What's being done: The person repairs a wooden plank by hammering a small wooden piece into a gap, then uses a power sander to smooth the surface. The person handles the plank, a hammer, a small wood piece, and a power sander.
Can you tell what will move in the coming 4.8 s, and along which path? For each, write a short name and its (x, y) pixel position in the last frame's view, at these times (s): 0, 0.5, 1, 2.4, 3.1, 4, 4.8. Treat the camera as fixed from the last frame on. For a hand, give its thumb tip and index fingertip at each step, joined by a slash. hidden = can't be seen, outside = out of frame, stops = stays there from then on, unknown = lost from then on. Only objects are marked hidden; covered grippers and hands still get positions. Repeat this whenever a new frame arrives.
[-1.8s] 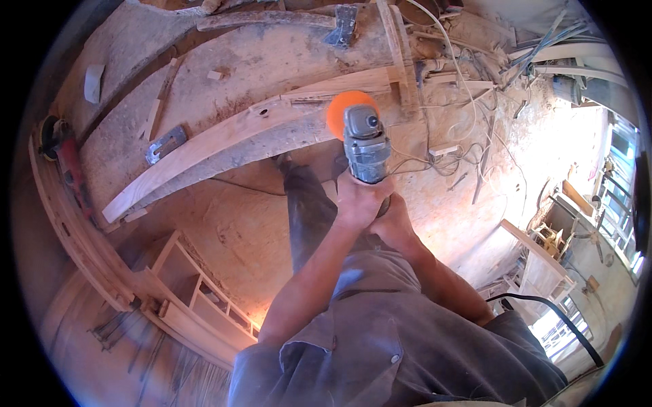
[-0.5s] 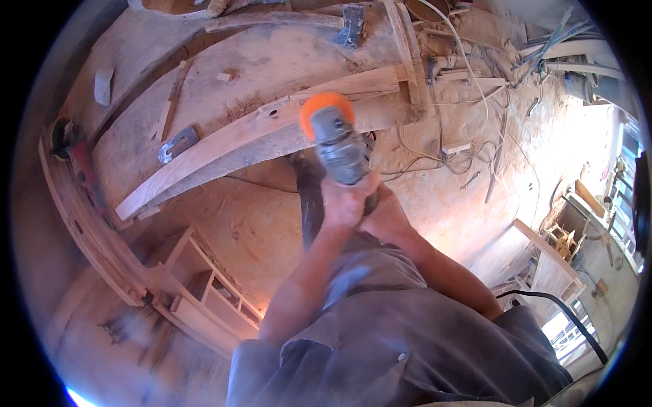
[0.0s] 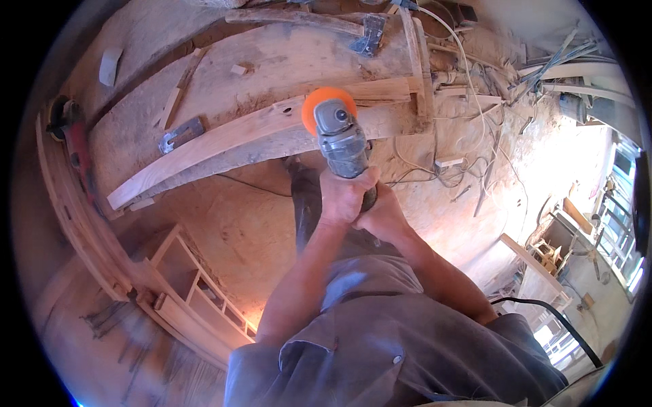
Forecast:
gray power sander with orange disc: (341, 139) (346, 138) (348, 138) (368, 134) (367, 127) (324, 142) (327, 152)
left hand: (368, 169)/(364, 168) (375, 170)/(367, 167) (380, 171)/(373, 160) (401, 168)/(396, 165) (399, 163)/(394, 159) (359, 173)/(355, 172) (367, 183)/(360, 181)
right hand: (345, 216)/(354, 186) (347, 219)/(355, 194) (354, 215)/(363, 185) (372, 202)/(381, 174) (368, 199)/(378, 171) (339, 215)/(346, 184) (341, 224)/(352, 193)

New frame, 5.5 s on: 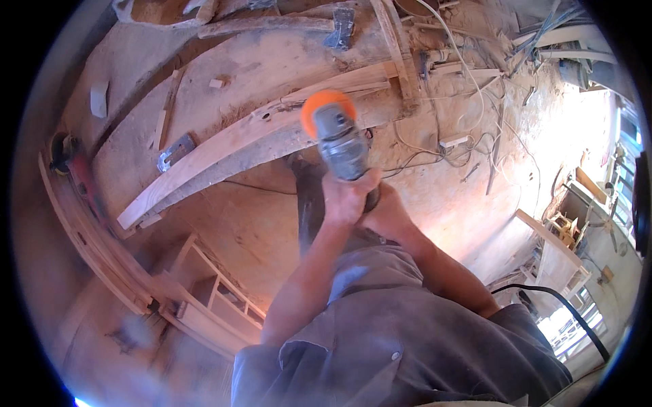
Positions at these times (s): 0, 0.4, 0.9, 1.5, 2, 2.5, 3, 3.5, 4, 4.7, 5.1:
gray power sander with orange disc: (340, 141) (333, 134) (347, 130) (311, 130) (337, 133) (322, 141) (343, 133) (346, 126) (357, 122) (305, 133) (305, 130)
left hand: (372, 174)/(365, 173) (367, 166)/(360, 163) (375, 166)/(368, 161) (341, 160)/(336, 159) (360, 169)/(354, 163) (359, 171)/(352, 162) (377, 165)/(370, 162) (378, 160)/(370, 156) (387, 159)/(380, 156) (352, 159)/(348, 159) (346, 162)/(345, 156)
right hand: (347, 215)/(358, 189) (352, 213)/(354, 182) (348, 213)/(351, 192) (326, 211)/(331, 188) (335, 215)/(340, 194) (334, 210)/(344, 186) (354, 206)/(360, 187) (355, 203)/(358, 188) (359, 200)/(365, 186) (329, 200)/(337, 175) (328, 199)/(335, 179)

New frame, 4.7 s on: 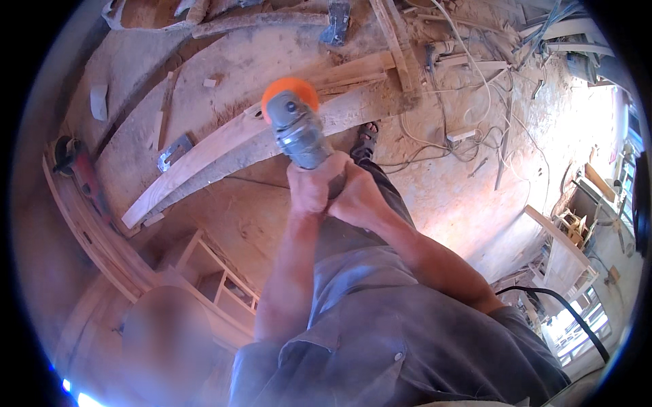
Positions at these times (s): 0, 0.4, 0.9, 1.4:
gray power sander with orange disc: (298, 130) (299, 127) (352, 104) (368, 100)
left hand: (347, 156)/(343, 156) (341, 159)/(341, 153) (379, 144)/(372, 145) (393, 142)/(386, 141)
right hand: (326, 198)/(334, 172) (325, 197)/(331, 176) (349, 191)/(353, 175) (363, 187)/(365, 170)

